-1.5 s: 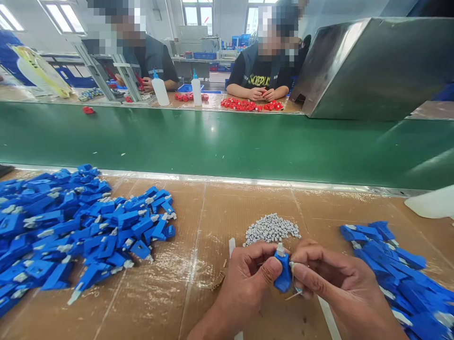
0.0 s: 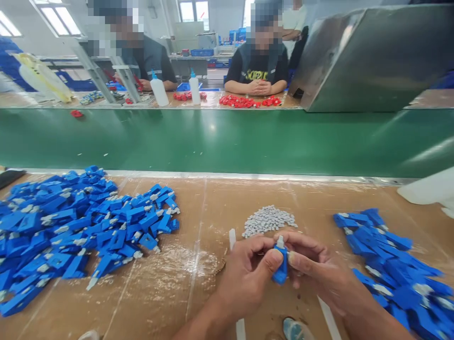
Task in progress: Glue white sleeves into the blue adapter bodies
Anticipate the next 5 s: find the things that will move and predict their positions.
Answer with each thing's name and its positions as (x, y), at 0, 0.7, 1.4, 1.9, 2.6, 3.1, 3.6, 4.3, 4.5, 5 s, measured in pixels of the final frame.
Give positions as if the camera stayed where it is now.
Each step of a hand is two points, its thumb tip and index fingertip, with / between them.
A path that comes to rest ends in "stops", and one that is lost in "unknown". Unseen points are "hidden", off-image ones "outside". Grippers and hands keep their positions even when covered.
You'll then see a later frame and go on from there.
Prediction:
blue adapter body: hidden (367, 212) (369, 312) (255, 237) (253, 242) (255, 243) (276, 263) (279, 263) stops
wooden glue applicator stick: hidden outside outside outside hidden hidden (315, 298) (286, 246) (285, 247) (292, 251)
left hand: (285, 253)/(293, 269) (229, 254)/(236, 236) (397, 339)/(382, 301) (266, 233)/(256, 222) (264, 239)/(256, 228) (262, 237)/(261, 230) (278, 253)/(282, 252) (279, 250)/(290, 264) (274, 250)/(287, 264) (279, 252)/(287, 261)
right hand: (291, 262)/(270, 246) (381, 174)/(369, 176) (416, 321)/(382, 319) (300, 323)/(304, 339) (293, 325)/(288, 330) outside (323, 275)/(318, 296) (294, 243)/(288, 253) (292, 245)/(287, 255) (306, 252)/(301, 258)

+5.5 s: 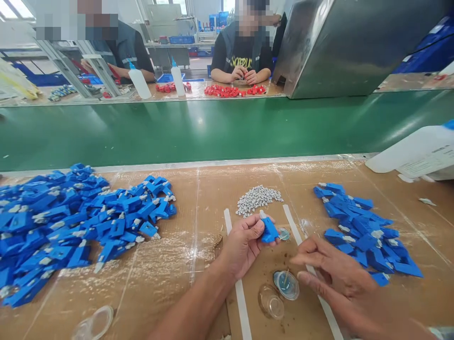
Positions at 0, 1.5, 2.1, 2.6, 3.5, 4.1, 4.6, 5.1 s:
blue adapter body: (268, 230) (254, 223) (257, 223) (259, 224) (259, 228) (259, 226) (260, 232) (263, 243)
small white sleeve: hidden (275, 214) (269, 213) (265, 218) (267, 218) (268, 218) (269, 226) hidden
left hand: (269, 222)/(272, 225) (251, 212)/(260, 217) (253, 214)/(266, 221) (258, 214)/(270, 222) (262, 216)/(268, 236) (258, 210)/(274, 230) (261, 215)/(264, 238) (268, 226)/(267, 244)
right hand: (299, 270)/(290, 267) (275, 210)/(278, 221) (266, 210)/(268, 220) (262, 216)/(267, 227) (264, 221)/(269, 235) (267, 212)/(269, 227) (280, 228)/(266, 225) (299, 241)/(272, 240)

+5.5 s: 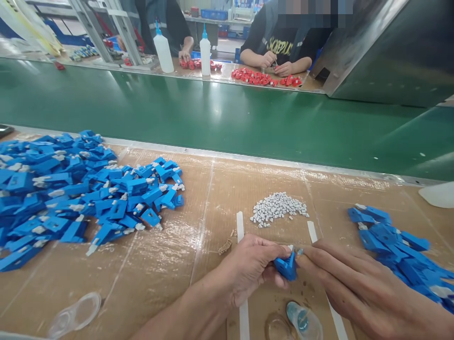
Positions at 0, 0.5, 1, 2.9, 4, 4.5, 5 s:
blue adapter body: (286, 266) (288, 262) (307, 279) hidden hidden hidden hidden
blue adapter body: (376, 213) (376, 213) (376, 213) (410, 201) (272, 231) (280, 239) (285, 244)
wooden glue applicator stick: hidden (314, 332) (314, 332) hidden hidden (324, 331) (316, 238)
left hand: (301, 247)/(290, 267) (303, 245)/(292, 262) (330, 264)/(307, 280) (354, 286)/(353, 269) (296, 229)/(277, 225) (301, 236)/(286, 233) (300, 235)/(295, 245)
right hand: (333, 274)/(301, 267) (327, 262)/(301, 268) (322, 274)/(286, 245) (419, 183)/(402, 186) (311, 309)/(299, 319) (334, 320)/outside (338, 234)/(316, 240)

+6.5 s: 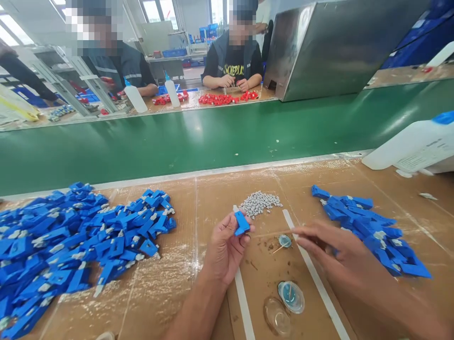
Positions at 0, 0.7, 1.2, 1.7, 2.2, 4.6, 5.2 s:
blue adapter body: (241, 223) (245, 227) (255, 236) (260, 247) (262, 252) hidden hidden
blue adapter body: (321, 193) (321, 193) (321, 193) (321, 193) (321, 193) (311, 183) (283, 250)
left hand: (243, 217)/(244, 214) (243, 218)/(249, 220) (254, 224)/(263, 233) (261, 231)/(263, 248) (264, 237)/(268, 251) (272, 227)/(271, 226) (299, 246)/(297, 261)
right hand: (295, 238)/(286, 236) (265, 209)/(269, 215) (265, 223)/(272, 234) (271, 232)/(271, 244) (281, 237)/(268, 249) (307, 179)/(308, 180) (302, 245)/(293, 232)

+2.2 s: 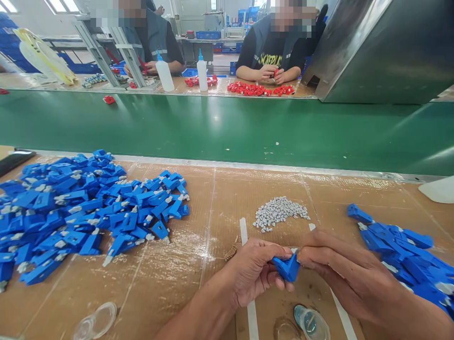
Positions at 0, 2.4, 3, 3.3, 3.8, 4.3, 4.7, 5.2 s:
blue adapter body: (360, 214) (355, 200) (323, 278) (263, 217) (234, 205) (243, 210) (261, 225) (282, 245)
small white sleeve: hidden hidden hidden hidden hidden hidden (291, 243) (301, 239)
left hand: (295, 252)/(294, 268) (311, 245)/(305, 241) (373, 287)/(344, 296) (276, 212)/(271, 211) (237, 196)/(239, 198) (243, 200)/(245, 204) (263, 217)/(264, 219) (283, 231)/(283, 241)
right hand: (315, 256)/(298, 266) (351, 194)/(351, 195) (353, 277)/(337, 257) (326, 246)/(319, 252) (274, 227)/(269, 233) (263, 230)/(268, 231) (290, 239)/(287, 243) (301, 237)/(297, 246)

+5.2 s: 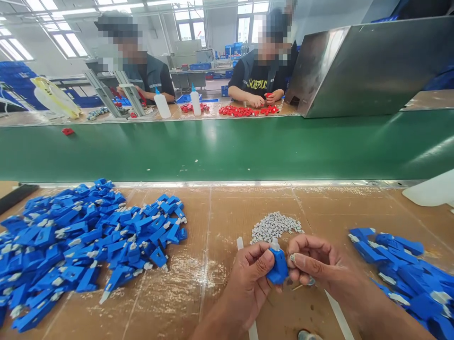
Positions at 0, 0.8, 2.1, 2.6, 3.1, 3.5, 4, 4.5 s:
wooden glue applicator stick: outside outside outside (332, 318) (292, 251) (287, 250) (288, 255) outside
small white sleeve: (293, 258) (338, 309) hidden hidden hidden hidden hidden hidden
right hand: (291, 256)/(291, 265) (331, 298)/(336, 317) outside (339, 300)/(337, 318) (305, 248)/(296, 252) (300, 249)/(291, 252) (297, 259)/(287, 264) outside

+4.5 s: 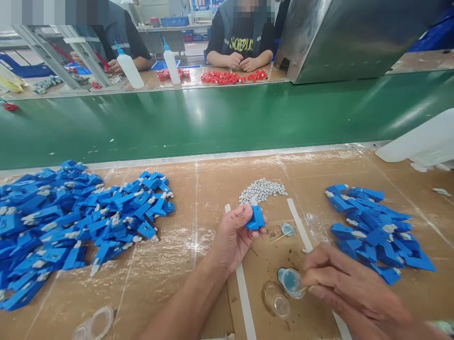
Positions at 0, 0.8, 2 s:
wooden glue applicator stick: (300, 288) (291, 278) (291, 278)

